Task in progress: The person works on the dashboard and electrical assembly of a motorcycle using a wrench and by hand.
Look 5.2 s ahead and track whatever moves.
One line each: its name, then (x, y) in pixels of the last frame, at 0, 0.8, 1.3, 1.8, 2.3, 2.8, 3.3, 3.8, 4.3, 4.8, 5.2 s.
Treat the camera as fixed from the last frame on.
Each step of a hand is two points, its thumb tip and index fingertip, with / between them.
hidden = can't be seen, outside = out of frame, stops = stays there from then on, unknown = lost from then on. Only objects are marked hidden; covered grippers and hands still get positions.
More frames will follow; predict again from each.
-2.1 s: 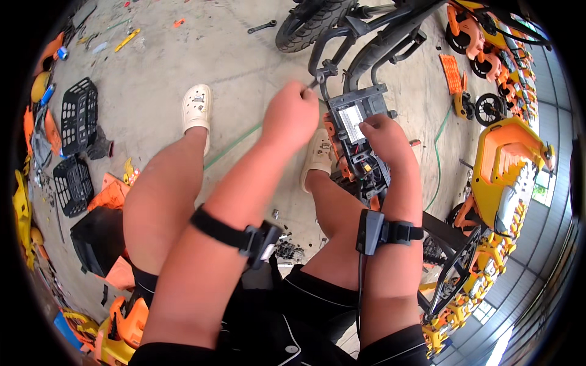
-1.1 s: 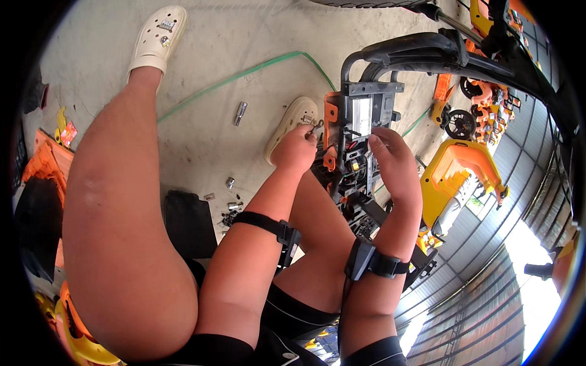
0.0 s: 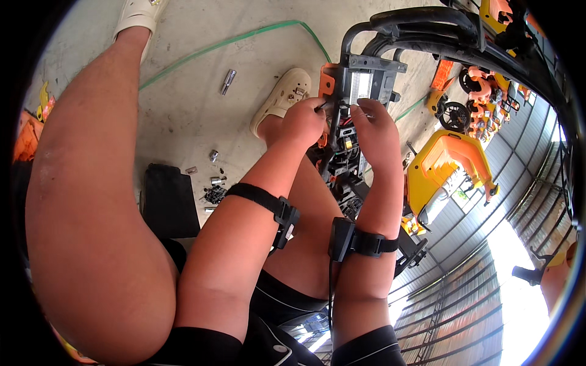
black combination wrench: (322, 106) (333, 109) (333, 112) (331, 115) hidden hidden hidden (329, 111) (328, 108) (329, 104) (329, 103)
left hand: (325, 110)/(322, 101) (328, 115)/(328, 105) (327, 114)/(322, 133) (323, 115)/(313, 135) (328, 110)/(312, 112) (330, 86)/(329, 84) (313, 97)/(312, 93) (319, 120)/(316, 117) (319, 114)/(320, 110) (311, 108)/(312, 112) (337, 61)/(335, 63)
right hand: (356, 108)/(362, 104) (356, 107)/(355, 108) (353, 109)/(353, 117) (350, 110)/(353, 121) (348, 124)/(355, 130) (348, 117)/(349, 122) (348, 106)/(352, 120) (349, 106)/(348, 118) (351, 106)/(352, 116) (349, 106)/(353, 115) (344, 111)/(351, 120)

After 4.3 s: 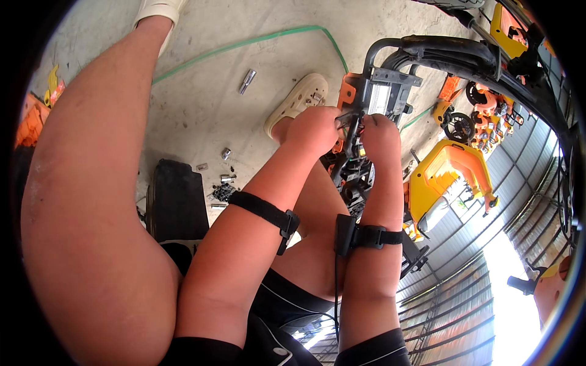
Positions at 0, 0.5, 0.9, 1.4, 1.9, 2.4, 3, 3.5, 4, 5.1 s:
black combination wrench: (346, 116) (348, 112) (347, 112) (347, 111) (346, 110) (349, 104) (343, 101) (347, 103) (351, 106) (346, 108)
left hand: (338, 121)/(338, 118) (330, 115)/(330, 118) (359, 72)/(357, 74) (344, 91)/(334, 93) (332, 111)/(327, 109) (332, 98)/(331, 98) (322, 94)/(323, 93) (327, 102)/(325, 100) (328, 108)/(328, 105) (333, 110)/(334, 106)

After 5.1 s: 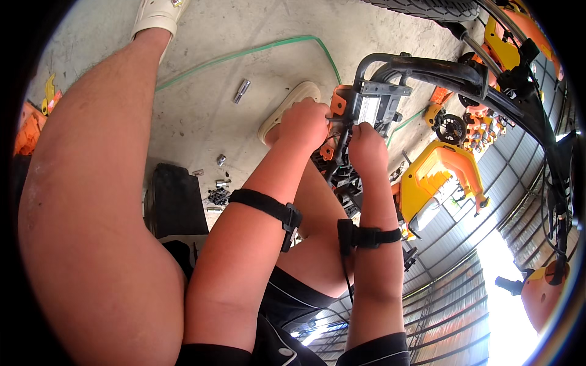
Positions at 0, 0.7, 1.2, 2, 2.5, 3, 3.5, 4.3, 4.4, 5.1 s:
black combination wrench: (337, 119) (343, 118) (333, 101) (319, 78) (319, 105) (322, 123) (329, 138) (329, 133) (327, 126) (317, 116)
left hand: (324, 121)/(325, 117) (326, 110)/(328, 111) (339, 98)/(343, 94) (325, 86)/(311, 65) (314, 99)/(301, 92) (305, 124)/(309, 122) (319, 151)/(320, 144) (318, 141)/(317, 137) (316, 130)/(316, 128) (308, 105)/(304, 98)

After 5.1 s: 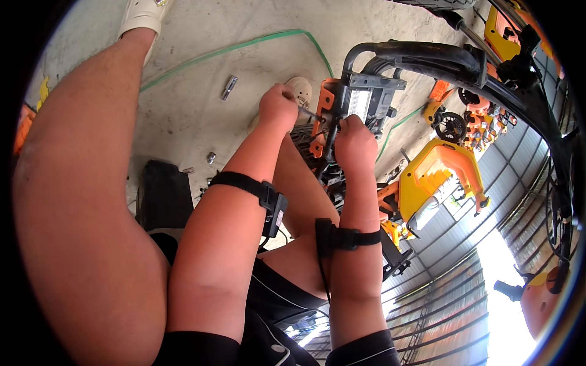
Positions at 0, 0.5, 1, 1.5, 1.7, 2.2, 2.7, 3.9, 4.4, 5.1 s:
black combination wrench: (307, 112) (299, 143) (314, 128) (319, 132) (320, 131) (323, 129) (320, 125) (334, 79) hidden hidden
left hand: (297, 100)/(294, 93) (286, 140)/(282, 143) (301, 141)/(299, 137) (307, 144)/(305, 137) (308, 145)/(306, 136) (307, 143)/(307, 137) (300, 135)/(302, 130) (325, 93)/(313, 97) (323, 96)/(313, 98) (324, 101)/(313, 104)
right hand: (343, 122)/(347, 130) (347, 121)/(348, 126) (347, 120)/(348, 126) (347, 120)/(348, 126) (347, 120)/(348, 126) (347, 120)/(348, 126) (347, 120)/(349, 127) (346, 132)/(348, 132) (347, 127)/(351, 133) (350, 137)/(352, 134)

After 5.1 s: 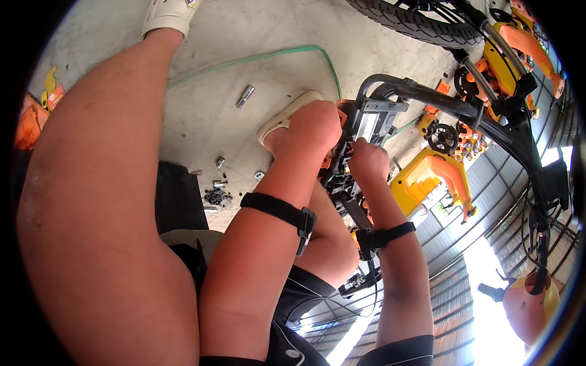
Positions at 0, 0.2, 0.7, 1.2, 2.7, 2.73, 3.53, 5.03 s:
black combination wrench: hidden hidden (321, 105) (324, 120) (351, 131) stops
silver adjustable wrench: hidden hidden (357, 141) (367, 155) (356, 154) (357, 153) (357, 151) (357, 145)
left hand: (338, 121)/(327, 122) (334, 120)/(326, 122) (308, 104)/(304, 105) (316, 135)/(319, 133) (348, 142)/(351, 135) stops
right hand: (356, 152)/(357, 150) (358, 150)/(360, 150) (353, 142)/(358, 141) (371, 161)/(376, 160) (359, 160)/(351, 167) (360, 160)/(351, 167) (362, 159)/(355, 163) (355, 151)/(355, 163)

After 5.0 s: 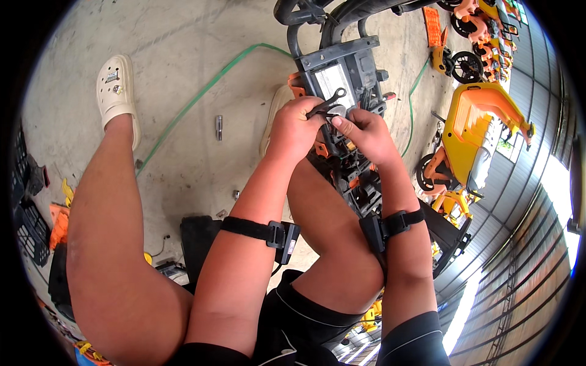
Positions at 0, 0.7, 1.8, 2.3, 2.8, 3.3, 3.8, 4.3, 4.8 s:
black combination wrench: (325, 104) (327, 105) (331, 99) (331, 101) (332, 101) (293, 106) (305, 113) (312, 116) (312, 115)
silver adjustable wrench: (338, 113) (340, 114) (346, 102) (369, 107) hidden hidden hidden hidden hidden
left hand: (325, 116)/(324, 107) (325, 116)/(325, 106) (331, 116)/(327, 108) (329, 115)/(326, 107) (327, 114)/(325, 106) (289, 115)/(288, 117) (294, 126)/(294, 132) (305, 124)/(305, 128) (305, 122)/(305, 123)
right hand: (336, 121)/(350, 135) (332, 129)/(340, 120) (360, 99)/(352, 88) (358, 125)/(371, 119) (329, 113)/(344, 123) (332, 110)/(344, 122) stops

